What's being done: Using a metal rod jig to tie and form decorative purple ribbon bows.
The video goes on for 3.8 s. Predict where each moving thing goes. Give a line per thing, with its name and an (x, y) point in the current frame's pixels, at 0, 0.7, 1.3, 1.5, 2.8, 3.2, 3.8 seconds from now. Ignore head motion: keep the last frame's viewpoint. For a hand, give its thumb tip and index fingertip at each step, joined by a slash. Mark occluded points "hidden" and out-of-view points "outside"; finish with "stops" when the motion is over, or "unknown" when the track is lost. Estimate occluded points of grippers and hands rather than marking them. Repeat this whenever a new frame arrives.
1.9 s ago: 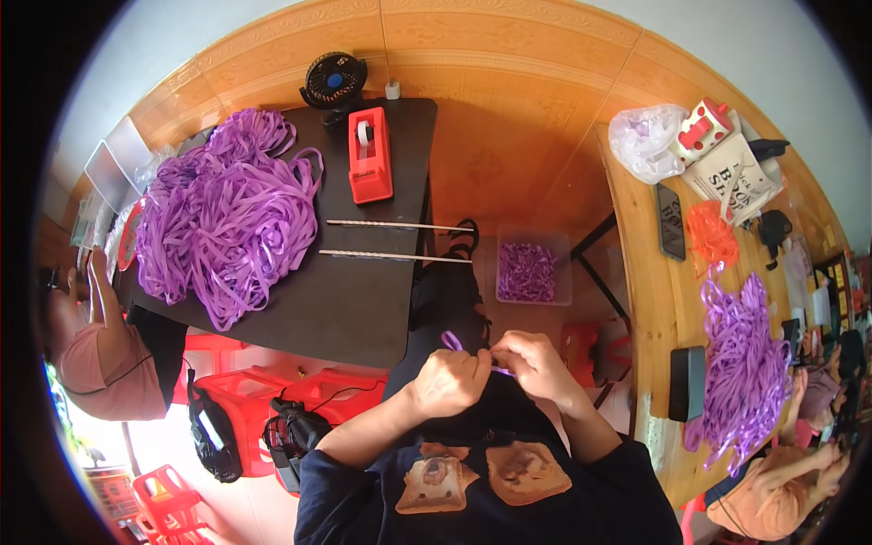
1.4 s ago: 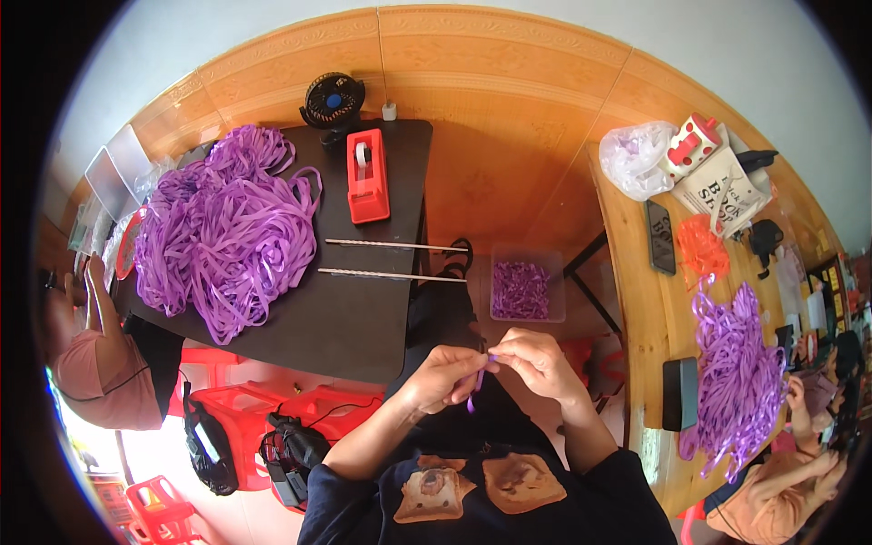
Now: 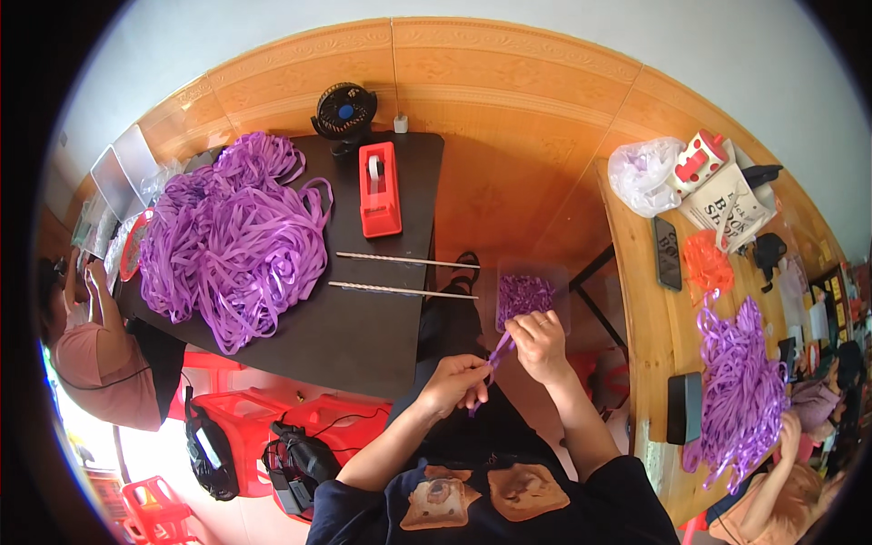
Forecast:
purple ribbon strip: (496, 356) (453, 277) (452, 336) (449, 340) (447, 352) (445, 347) (445, 343)
left hand: (488, 366)/(492, 374) (453, 299)/(456, 292) (451, 402)/(460, 403) (440, 418)/(448, 418) (445, 395)/(444, 394) (443, 397)/(441, 399) (443, 401)/(440, 401)
right hand: (518, 333)/(512, 324) (454, 261)/(451, 254) (463, 395)/(465, 401) (455, 409)/(459, 415) (443, 439)/(441, 438) (479, 341)/(473, 328) (451, 361)/(445, 352)

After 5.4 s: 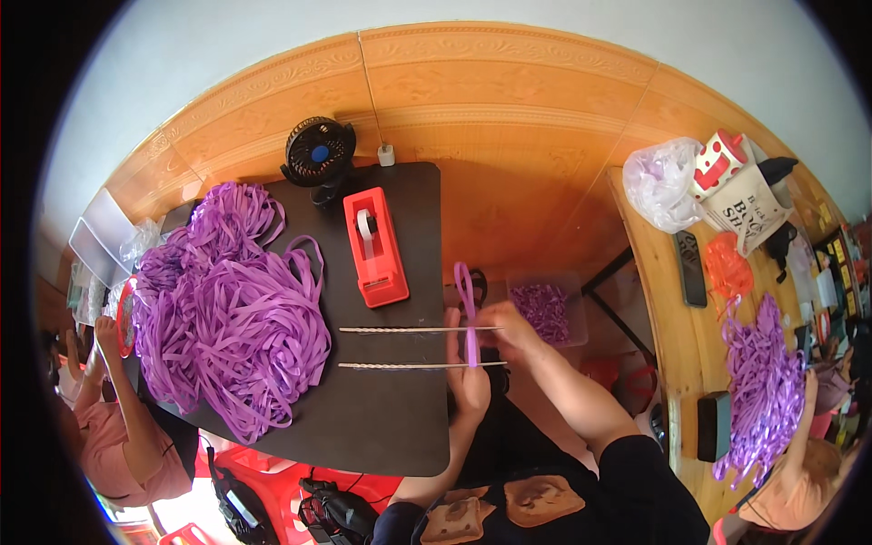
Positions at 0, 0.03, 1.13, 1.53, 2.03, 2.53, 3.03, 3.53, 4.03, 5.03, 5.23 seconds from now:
purple ribbon strip: (470, 324) (472, 325) (473, 371) (473, 369) (473, 372) (474, 371) (474, 377) (475, 380) (473, 318) (460, 337) (459, 335)
left hand: (470, 339)/(462, 318) (471, 338)/(468, 319) (483, 430)/(488, 426) (482, 430)/(490, 429) (473, 433)/(490, 440) (479, 436)/(490, 438) (477, 438)/(491, 446) (478, 442)/(486, 440) (488, 376)/(485, 358) (464, 343)/(469, 330) (462, 347)/(465, 330)
right hand: (472, 319)/(469, 325) (471, 325)/(469, 331) (477, 406)/(475, 410) (475, 406)/(475, 411) (477, 413)/(474, 416) (474, 412)/(478, 419) (493, 427)/(485, 421) (483, 436)/(477, 431) (468, 288)/(477, 297) (474, 365)/(465, 352) (471, 364)/(464, 355)

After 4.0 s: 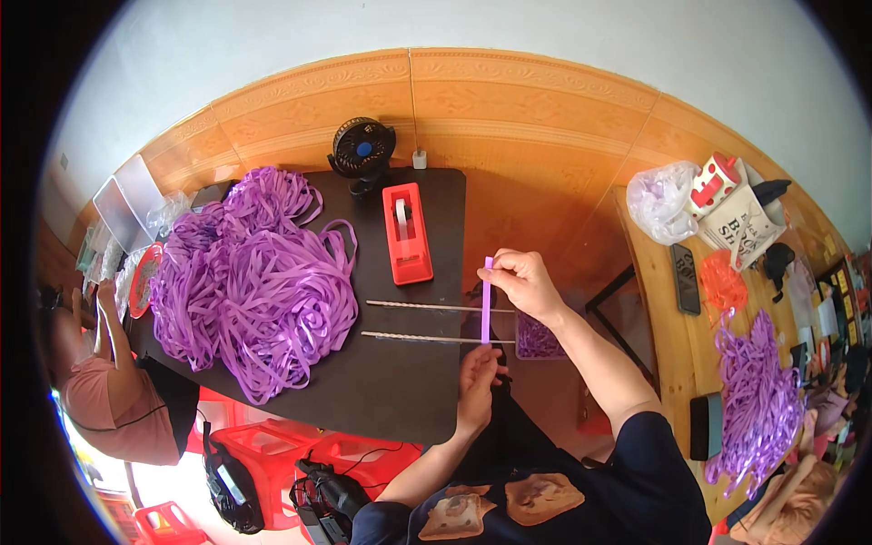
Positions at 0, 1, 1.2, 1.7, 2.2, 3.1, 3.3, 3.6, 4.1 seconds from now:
purple ribbon strip: (486, 305) (473, 323) (472, 322) (477, 322) (480, 325) (489, 325) (491, 331) (489, 334) (490, 342)
left hand: (495, 363)/(493, 347) (476, 329)/(481, 318) (474, 333)/(478, 318) (487, 347)/(488, 332) (457, 335)/(481, 344) (448, 330)/(494, 332) (455, 329)/(494, 333) (457, 329)/(500, 330) (457, 333)/(502, 331)
right hand: (485, 275)/(492, 284) (483, 349)/(476, 337) (481, 348)/(475, 340) (480, 347)/(473, 347) (480, 346)/(473, 350) (418, 235)/(427, 249) (408, 235)/(417, 247) (411, 239)/(409, 247) (433, 265)/(441, 272)

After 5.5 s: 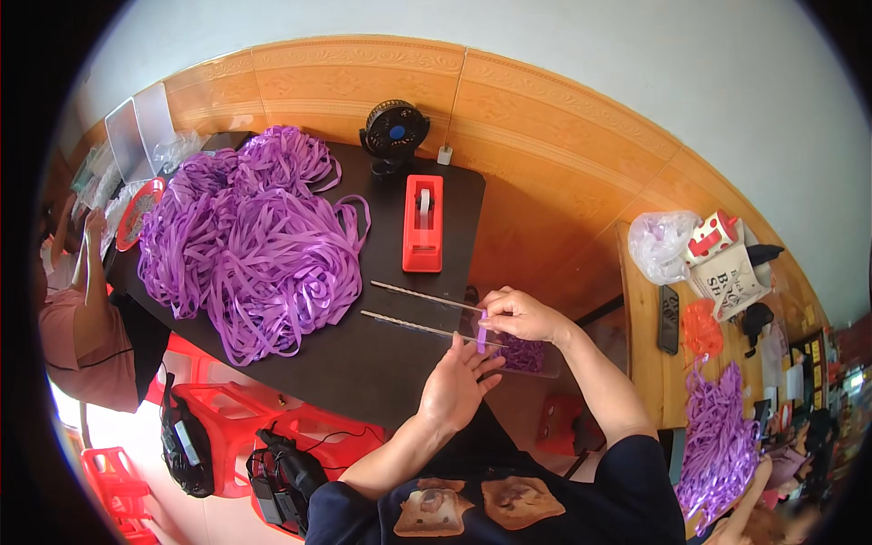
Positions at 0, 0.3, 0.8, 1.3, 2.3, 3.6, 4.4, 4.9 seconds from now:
right hand: (486, 327)/(492, 331) (482, 328)/(498, 332) (476, 327)/(502, 327) (500, 332)/(498, 339) (474, 326)/(465, 316) (484, 311)/(482, 308) (488, 319)/(502, 286) (483, 321)/(496, 288)

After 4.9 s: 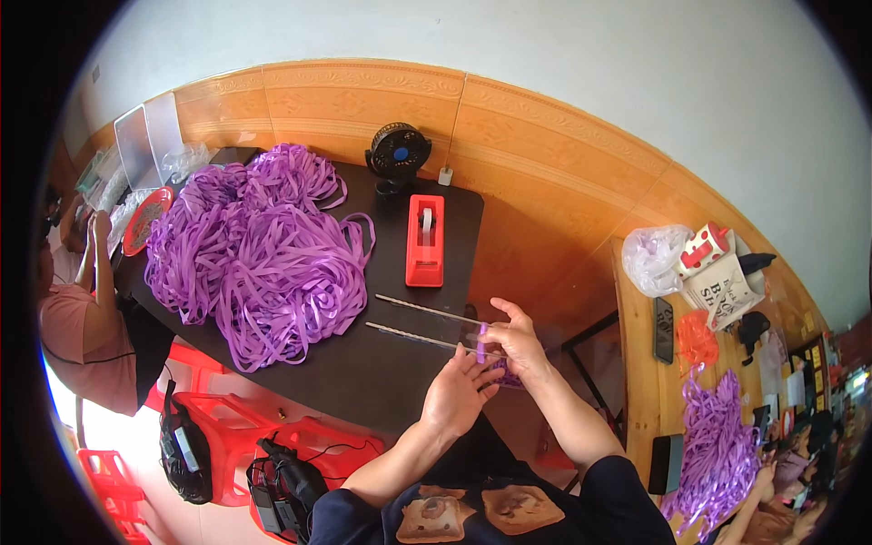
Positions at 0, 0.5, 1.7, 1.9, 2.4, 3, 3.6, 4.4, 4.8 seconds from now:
purple ribbon strip: (481, 343) (480, 343) (478, 342) (477, 342) (480, 343) (479, 342) (481, 341) (560, 334) hidden
right hand: (482, 334)/(494, 303) (481, 335)/(491, 305) (510, 317)/(484, 310) (496, 329)/(500, 312) (488, 334)/(505, 314) (485, 337)/(482, 316) (507, 330)/(480, 308) (569, 324)/(564, 311) (548, 361)/(552, 353)

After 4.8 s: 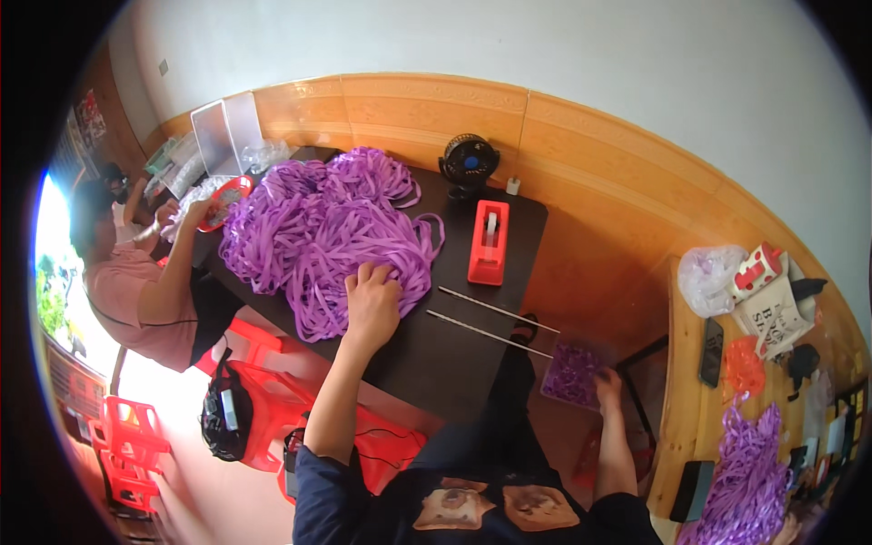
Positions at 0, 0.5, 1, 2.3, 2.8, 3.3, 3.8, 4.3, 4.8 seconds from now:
purple ribbon strip: hidden (332, 121) (555, 310) (576, 398) (552, 358) (534, 338) (528, 353) (516, 384) (507, 393)
left hand: (402, 289)/(400, 277) (322, 72)/(337, 68) (549, 304)/(586, 298) (560, 403)/(565, 406) (543, 371)/(549, 371) (525, 352)/(529, 348) (525, 378)/(528, 375) (503, 449)/(506, 449) (484, 453)/(486, 456)
right hand: (600, 376)/(605, 368) (580, 379)/(580, 372) (536, 372)/(581, 283) (597, 385)/(598, 378) (567, 337)/(566, 335) (543, 319)/(541, 317) (528, 342)/(525, 339) (501, 412)/(495, 412) (478, 460)/(473, 461)

